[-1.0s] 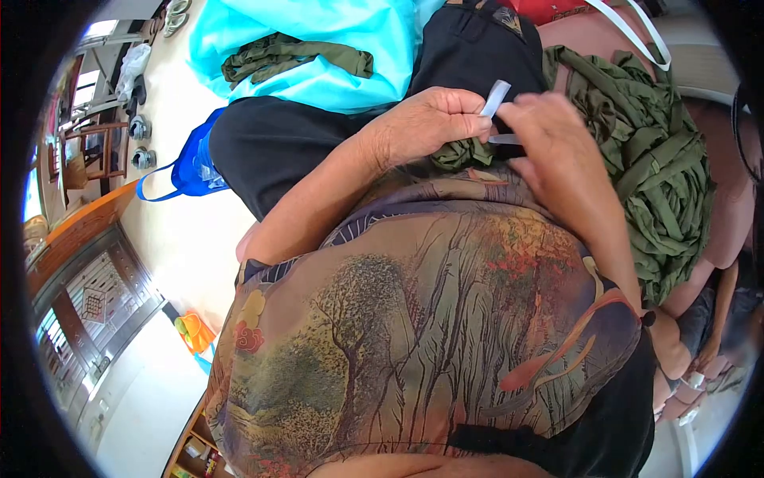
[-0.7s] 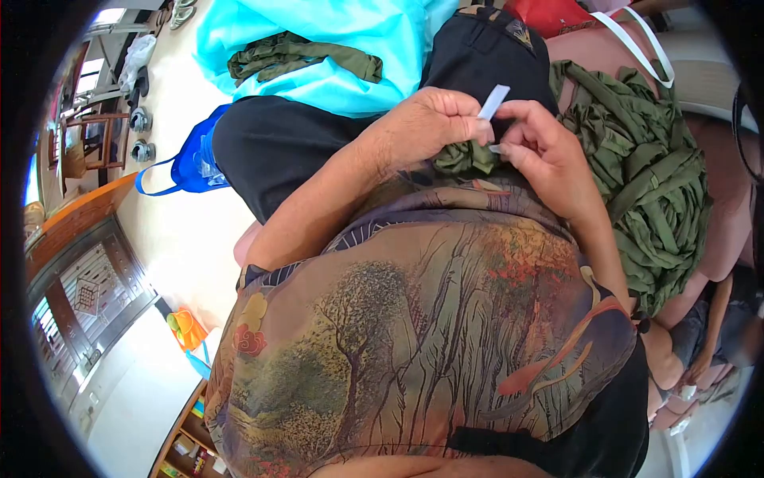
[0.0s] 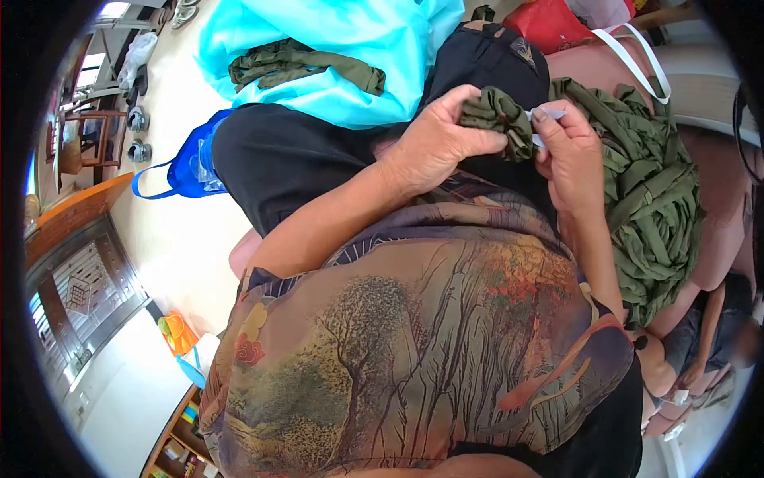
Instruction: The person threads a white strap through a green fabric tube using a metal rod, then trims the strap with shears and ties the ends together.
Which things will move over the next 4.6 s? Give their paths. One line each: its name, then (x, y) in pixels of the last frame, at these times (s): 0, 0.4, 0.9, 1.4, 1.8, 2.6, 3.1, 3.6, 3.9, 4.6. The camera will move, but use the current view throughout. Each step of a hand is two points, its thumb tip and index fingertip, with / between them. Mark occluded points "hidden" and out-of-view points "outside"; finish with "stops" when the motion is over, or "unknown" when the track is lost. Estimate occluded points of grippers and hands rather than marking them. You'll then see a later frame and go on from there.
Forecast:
gathered green fabric tube: (499, 119) (471, 140) (493, 132) (521, 132) (482, 112) (493, 156) (488, 182) (493, 189) (486, 182) (467, 167)
white strap: (541, 121) (522, 140) (534, 121) (544, 117) (518, 134) (516, 134) (522, 152) (521, 163) (539, 189) (520, 158)
left hand: (500, 138)/(503, 106) (458, 148)/(462, 124) (486, 123)/(460, 83) (499, 152)/(522, 130) (441, 136)/(450, 126) (486, 162)/(499, 129) (506, 161)/(502, 158) (510, 169)/(499, 164) (528, 189)/(520, 177) (495, 147)/(489, 150)
right hand: (539, 112)/(533, 118) (533, 130)/(529, 135) (524, 123)/(520, 128) (536, 116)/(532, 121) (527, 126)/(524, 133) (508, 139)/(509, 142) (519, 154)/(519, 159) (528, 174)/(531, 173) (539, 182)/(542, 180) (567, 173)/(566, 173)

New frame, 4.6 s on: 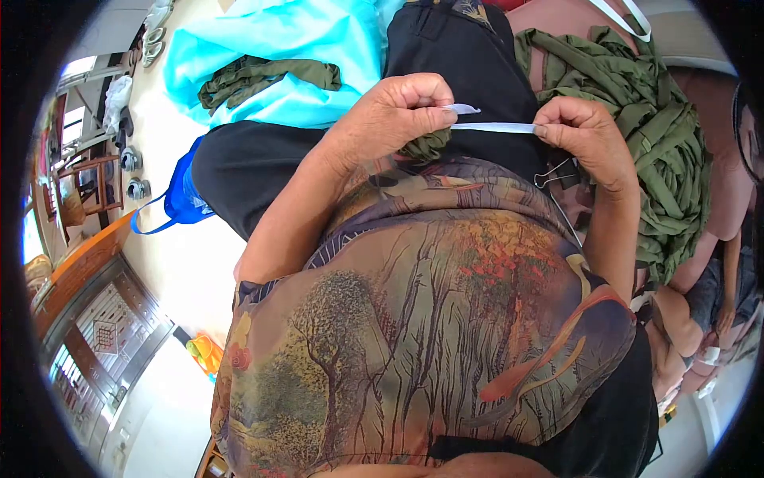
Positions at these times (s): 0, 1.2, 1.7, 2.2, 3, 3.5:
gathered green fabric tube: (425, 146) (435, 155) (492, 118) (478, 142) (466, 150) (483, 158)
white strap: (483, 124) (491, 121) (540, 68) (529, 105) (504, 116) (525, 115)
black shears: hidden hidden hidden (560, 191) (582, 182) (548, 142)
metal binder clip: (559, 176) (547, 147) (561, 114) (553, 102) (541, 87) (541, 87)
left hand: (451, 118)/(446, 123) (466, 121)/(469, 126) (528, 73)/(527, 82) (503, 109)/(505, 106) (489, 115)/(489, 121) (509, 124)/(510, 129)
right hand: (541, 131)/(541, 132) (589, 139)/(589, 127) (560, 227)/(569, 209) (563, 221)/(572, 211) (586, 194)/(569, 181) (565, 161)/(533, 156)

